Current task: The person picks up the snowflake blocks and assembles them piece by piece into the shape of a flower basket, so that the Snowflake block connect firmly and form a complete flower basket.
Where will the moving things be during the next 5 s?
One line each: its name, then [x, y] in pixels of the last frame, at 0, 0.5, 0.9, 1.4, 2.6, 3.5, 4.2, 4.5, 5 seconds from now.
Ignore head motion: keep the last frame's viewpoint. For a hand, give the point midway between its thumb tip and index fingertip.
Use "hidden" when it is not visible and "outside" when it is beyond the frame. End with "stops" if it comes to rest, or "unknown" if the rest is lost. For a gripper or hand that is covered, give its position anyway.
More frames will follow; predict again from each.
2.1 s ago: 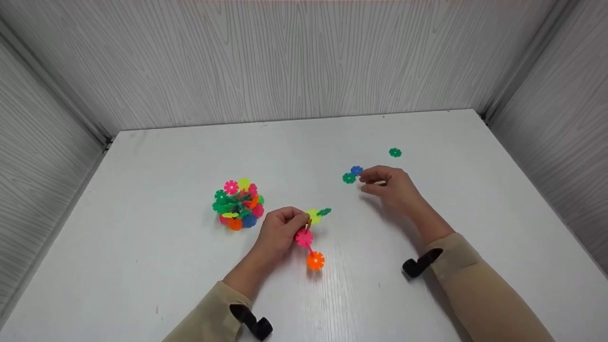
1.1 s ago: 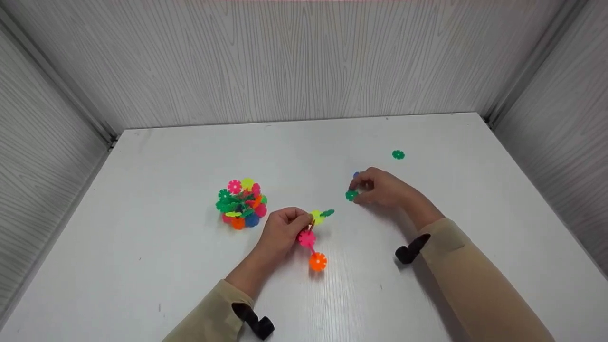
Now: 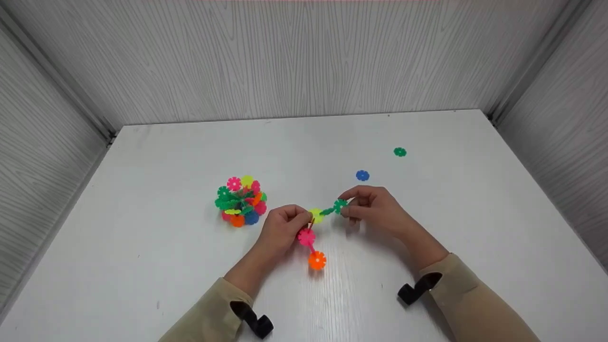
green snowflake block: [340, 206] [338, 208] [337, 211] [333, 211] [334, 209] [330, 203] stops
blue snowflake block: [362, 175] [362, 175] [362, 175] [362, 175] [365, 184] [342, 204] stops
right hand: [336, 202] [334, 204] [333, 207] [345, 194] [359, 180] [339, 197] stops

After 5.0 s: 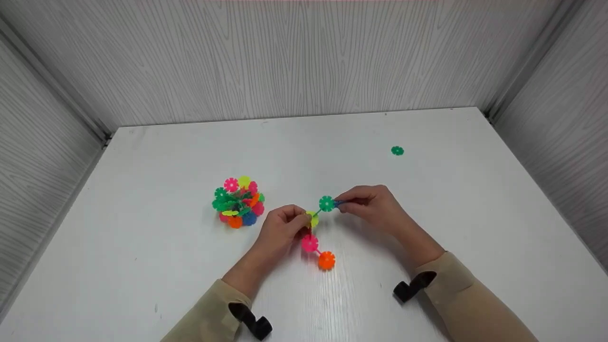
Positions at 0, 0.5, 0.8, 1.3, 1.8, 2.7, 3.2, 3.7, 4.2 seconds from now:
left hand: [307, 212] [306, 209] [306, 205] [311, 204] [314, 205] [316, 209] [314, 206] [306, 200] [306, 200]
right hand: [333, 200] [333, 201] [333, 202] [332, 204] [331, 205] [329, 207] [332, 202] [355, 183] [399, 145]

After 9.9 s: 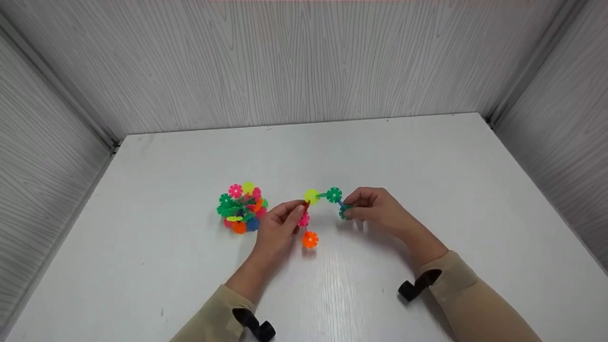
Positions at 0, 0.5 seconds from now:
multicolored snowflake block chain (basket handle): [313, 197] [323, 176]
green snowflake block: [333, 195] [344, 179]
blue snowflake block: [341, 204] [348, 190]
green snowflake block: [345, 212] [349, 199]
right hand: [340, 204] [346, 191]

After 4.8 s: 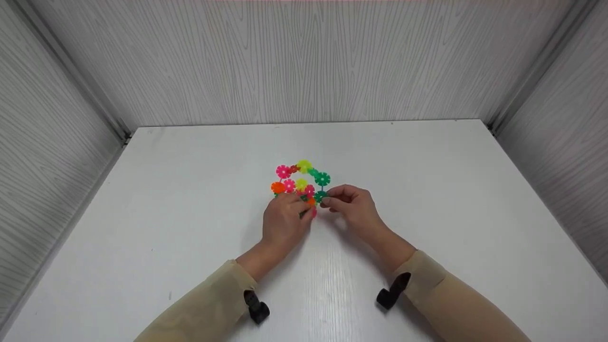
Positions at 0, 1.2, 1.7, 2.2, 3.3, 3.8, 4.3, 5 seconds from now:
multicolored snowflake block chain (basket handle): [304, 167] [302, 172] [303, 168] [308, 163] [309, 167] [316, 165] [320, 164] [321, 164]
multicolored snowflake block basket body: [296, 200] [301, 197] [301, 198] [303, 199] [301, 201] [309, 204] [315, 204] [321, 202]
green snowflake block: [322, 179] [322, 187] [322, 183] [326, 179] [326, 182] [334, 175] [337, 169] [336, 164]
blue snowflake block: [322, 188] [322, 196] [321, 192] [325, 188] [325, 190] [334, 183] [338, 178] [338, 173]
green snowflake block: [320, 197] [320, 202] [319, 199] [323, 196] [323, 198] [333, 191] [338, 185] [337, 181]
left hand: [311, 203] [308, 202] [311, 202] [312, 201] [317, 202] [287, 184] [291, 187] [297, 195]
right hand: [320, 193] [321, 202] [319, 197] [322, 194] [322, 197] [332, 189] [338, 181] [340, 175]

